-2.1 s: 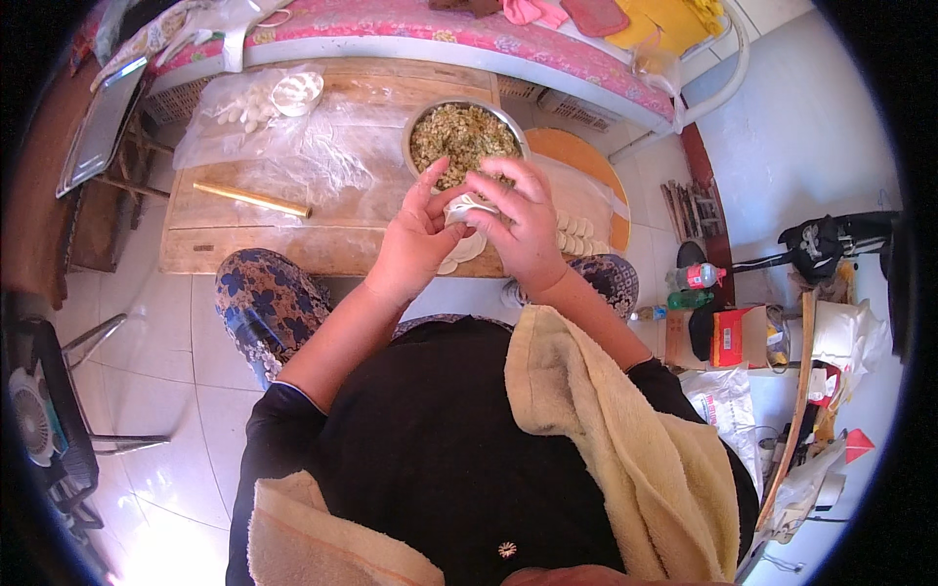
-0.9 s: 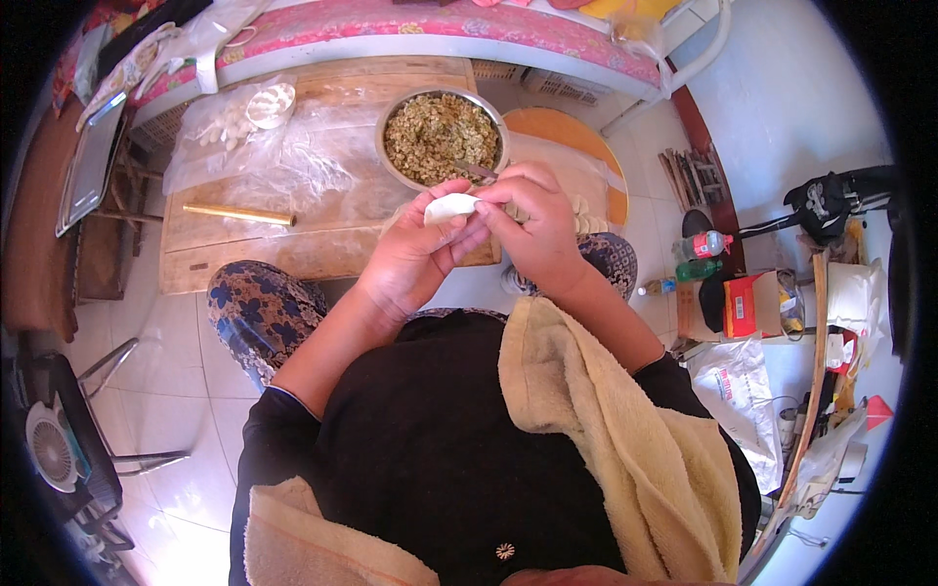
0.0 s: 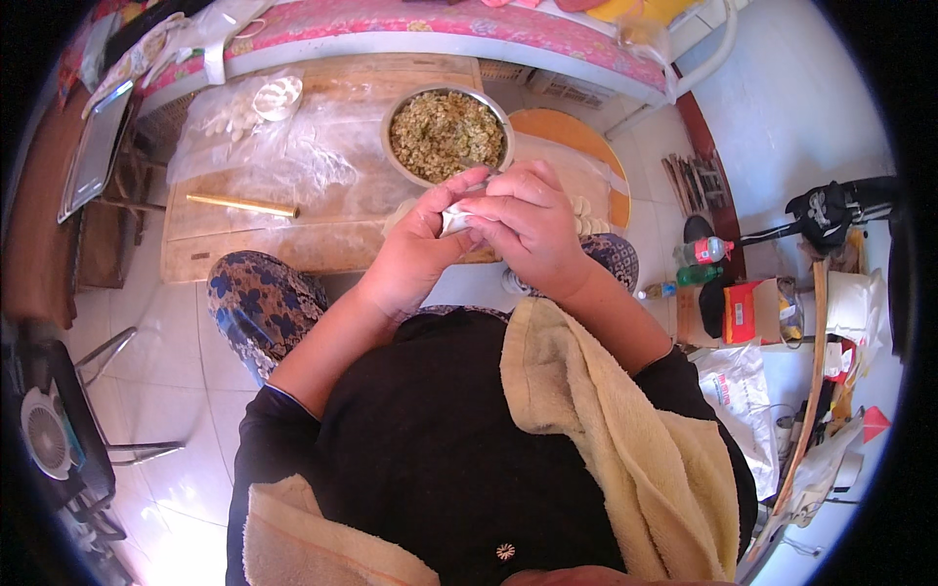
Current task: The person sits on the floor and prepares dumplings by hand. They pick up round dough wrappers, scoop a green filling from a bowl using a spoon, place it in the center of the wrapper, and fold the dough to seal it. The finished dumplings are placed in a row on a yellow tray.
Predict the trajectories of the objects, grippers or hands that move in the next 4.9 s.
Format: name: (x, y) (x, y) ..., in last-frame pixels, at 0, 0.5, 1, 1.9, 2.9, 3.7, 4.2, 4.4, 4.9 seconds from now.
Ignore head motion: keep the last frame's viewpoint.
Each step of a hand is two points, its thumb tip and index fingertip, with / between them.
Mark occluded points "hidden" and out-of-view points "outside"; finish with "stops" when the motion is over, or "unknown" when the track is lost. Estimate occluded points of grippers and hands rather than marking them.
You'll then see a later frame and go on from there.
white dumpling: (456, 220) (460, 218) (465, 219) hidden (562, 163) (514, 179) (526, 166) stops
left hand: (487, 227)/(485, 174) (480, 238)/(486, 167) (486, 241)/(491, 178) (489, 247)/(496, 231) (348, 209)/(338, 204) (350, 218)/(339, 210) (355, 212)/(344, 211) (378, 212)/(369, 210) (399, 217)/(388, 215)
right hand: (478, 222)/(473, 208) (471, 230)/(472, 222) (474, 234)/(478, 227) (479, 255)/(459, 228) (567, 150)/(557, 154) (517, 171)/(520, 175) (541, 128)/(538, 131) (528, 146)/(520, 149) (475, 174)/(484, 169)

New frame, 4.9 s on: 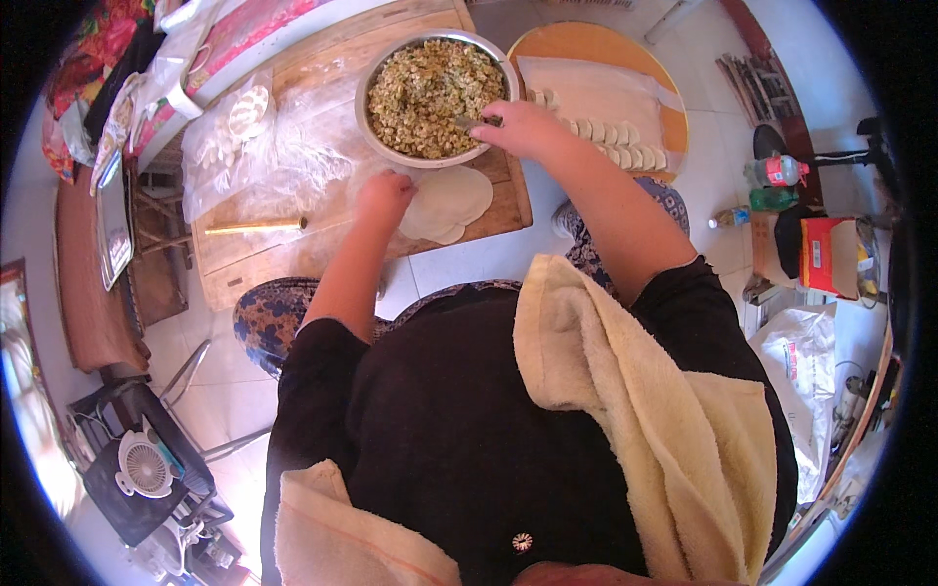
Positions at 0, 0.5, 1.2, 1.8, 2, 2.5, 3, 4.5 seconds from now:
round dough wrapper / dumpling: (422, 207) (424, 206) (344, 196) (372, 171) (321, 169) (319, 165) (342, 152) (407, 110)
flat metal filling spoon: (475, 123) (479, 124) (475, 122) (481, 108) (476, 88) (462, 118) (440, 113) (432, 114)
left hand: (412, 192)/(401, 190) (417, 190)/(399, 192) (374, 197)/(366, 194) (363, 175)/(352, 180) (328, 172)/(331, 172) (300, 162)/(308, 143) (323, 143)/(338, 125) (369, 109)/(408, 80)
right hand: (476, 132)/(490, 119) (481, 145)/(485, 122) (477, 134)/(477, 121) (489, 117)/(486, 115) (498, 94)/(494, 92) (471, 120)/(468, 117) (453, 111)/(445, 114) (471, 122)/(460, 126)

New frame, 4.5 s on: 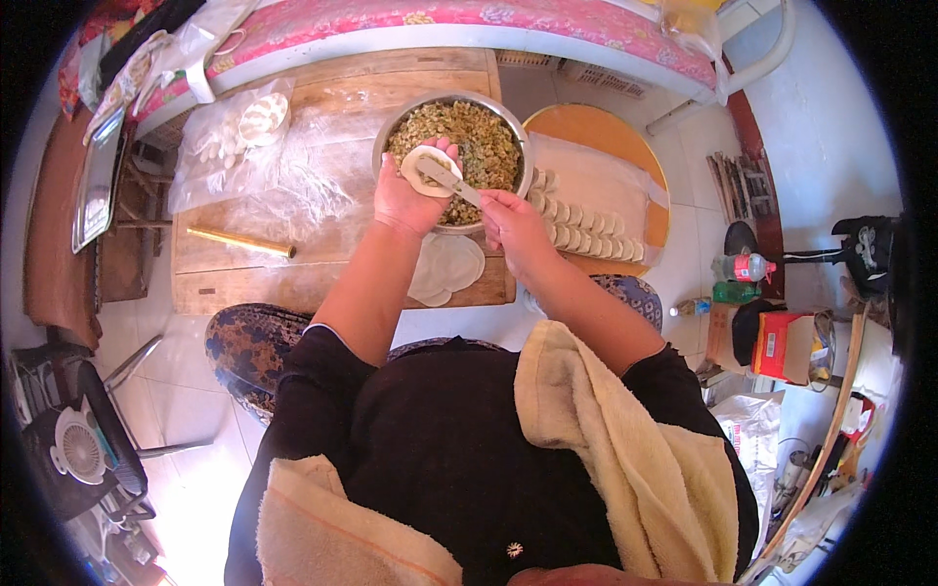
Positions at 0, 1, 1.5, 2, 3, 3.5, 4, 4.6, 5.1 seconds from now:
round dough wrapper / dumpling: (429, 171) (424, 177) (387, 216) (386, 287) (398, 286) (393, 305) (404, 306) (402, 279) (384, 273)
flat metal filling spoon: (451, 182) (445, 194) (474, 240) stops
left hand: (388, 156)/(433, 138) (379, 158)/(427, 145) (330, 187)/(396, 180) (351, 278)/(408, 249) (421, 305)/(425, 268) (409, 296)/(421, 282) (413, 310)/(433, 287) (400, 289)/(399, 261) (387, 287)/(386, 265)
right hand: (485, 198)/(474, 198) (479, 209)/(471, 213) (468, 208)/(475, 192) (412, 301)/(423, 289) (412, 291)/(404, 272) (392, 308)/(387, 297) (380, 295)/(378, 287) (461, 268)/(456, 232) (395, 315)/(392, 258)

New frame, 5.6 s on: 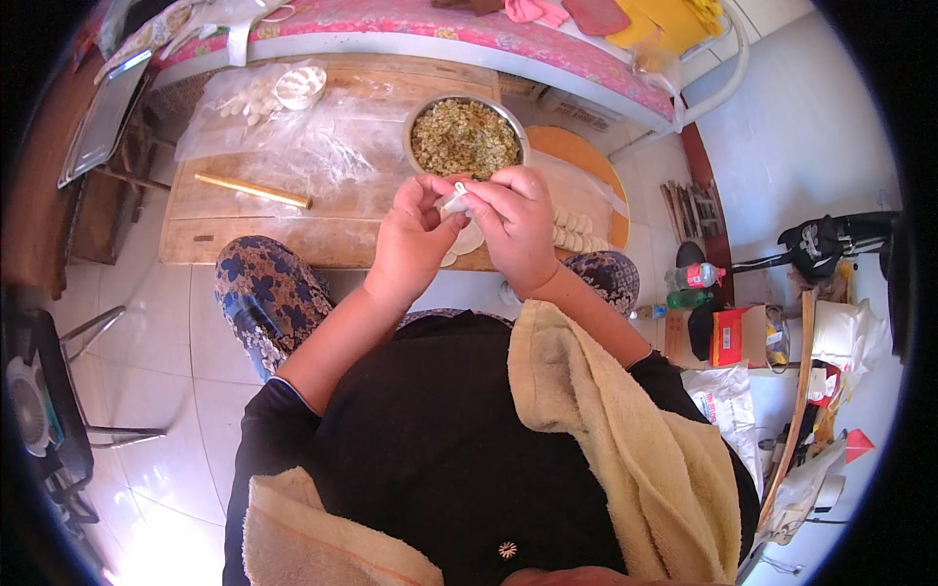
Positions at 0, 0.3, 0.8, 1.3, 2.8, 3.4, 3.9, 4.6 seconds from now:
round dough wrapper / dumpling: (453, 202) (459, 205) (471, 206) (475, 205) (491, 229) (493, 235) (505, 240) (522, 228)
left hand: (461, 216)/(451, 172) (468, 218)/(443, 148) (482, 213)/(486, 182) (482, 208)/(485, 180) (505, 249)/(523, 208) (517, 246)/(537, 204) (528, 252)/(541, 247) (523, 240)/(539, 223)
right hand: (469, 207)/(470, 182) (471, 196)/(468, 184) (484, 200)/(477, 162) (510, 215)/(516, 196) (514, 238)/(512, 224) (511, 245)/(506, 227) (518, 247)/(515, 233) (515, 250)/(500, 178)

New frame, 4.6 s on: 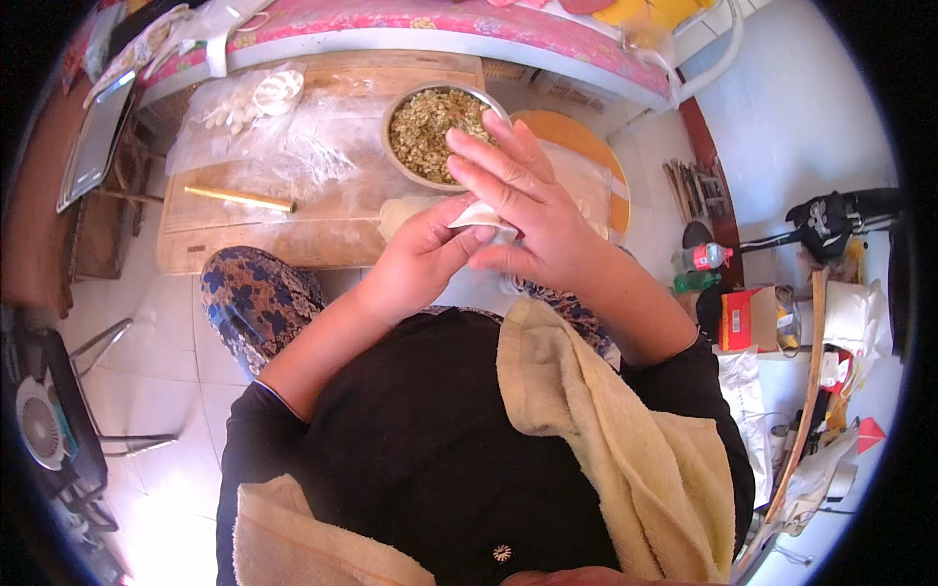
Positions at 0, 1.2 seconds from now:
round dough wrapper / dumpling: (484, 220) (530, 186)
left hand: (488, 232)/(507, 213) (352, 210)/(348, 199)
right hand: (470, 245)/(451, 169) (533, 184)/(535, 183)

